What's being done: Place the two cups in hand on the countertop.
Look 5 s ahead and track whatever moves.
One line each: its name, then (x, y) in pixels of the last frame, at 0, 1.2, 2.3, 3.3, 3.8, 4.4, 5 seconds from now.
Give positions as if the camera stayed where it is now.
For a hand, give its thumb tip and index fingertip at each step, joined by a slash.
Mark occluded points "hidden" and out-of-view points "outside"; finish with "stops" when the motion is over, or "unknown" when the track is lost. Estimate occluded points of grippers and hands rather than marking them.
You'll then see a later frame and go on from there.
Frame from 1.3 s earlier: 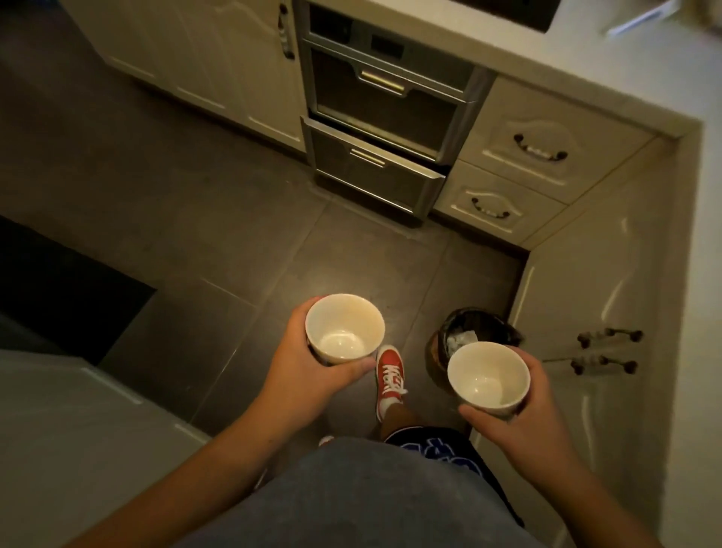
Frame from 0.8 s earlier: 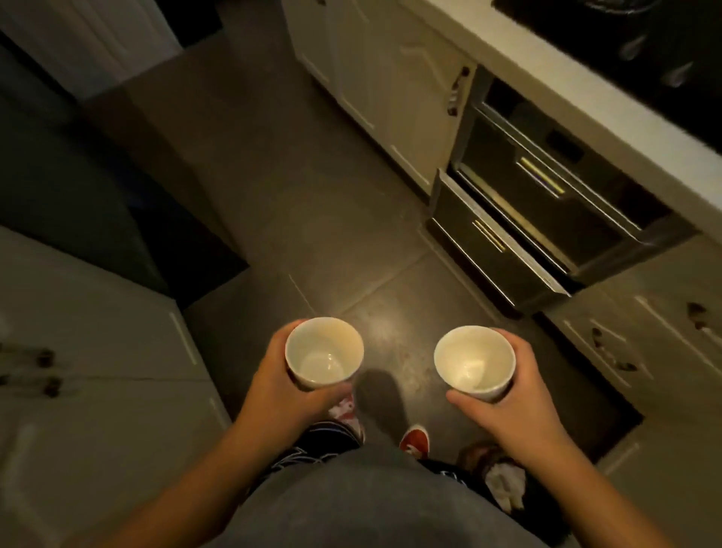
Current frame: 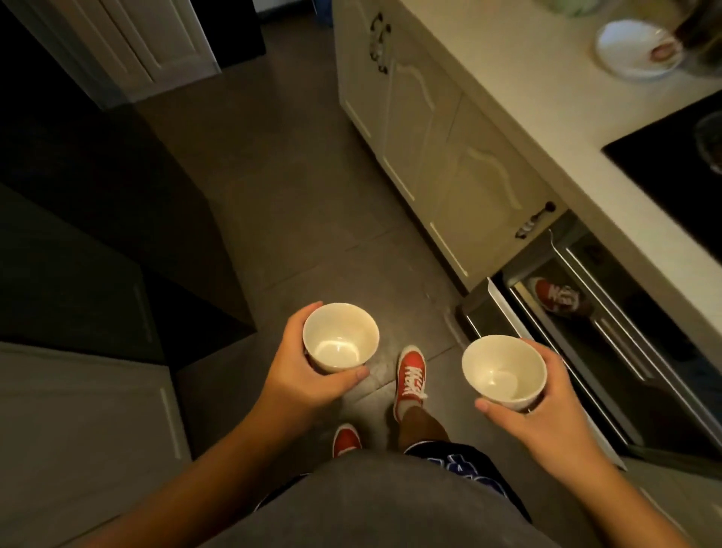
white ceramic cup: (341, 338) (227, 88) outside outside outside outside outside
white ceramic cup: (504, 372) (315, 45) outside outside outside outside outside
left hand: (367, 373)/(327, 304) (248, 92)/(210, 59) outside outside outside outside outside
right hand: (474, 413)/(515, 344) (303, 69)/(317, 30) outside outside outside outside outside

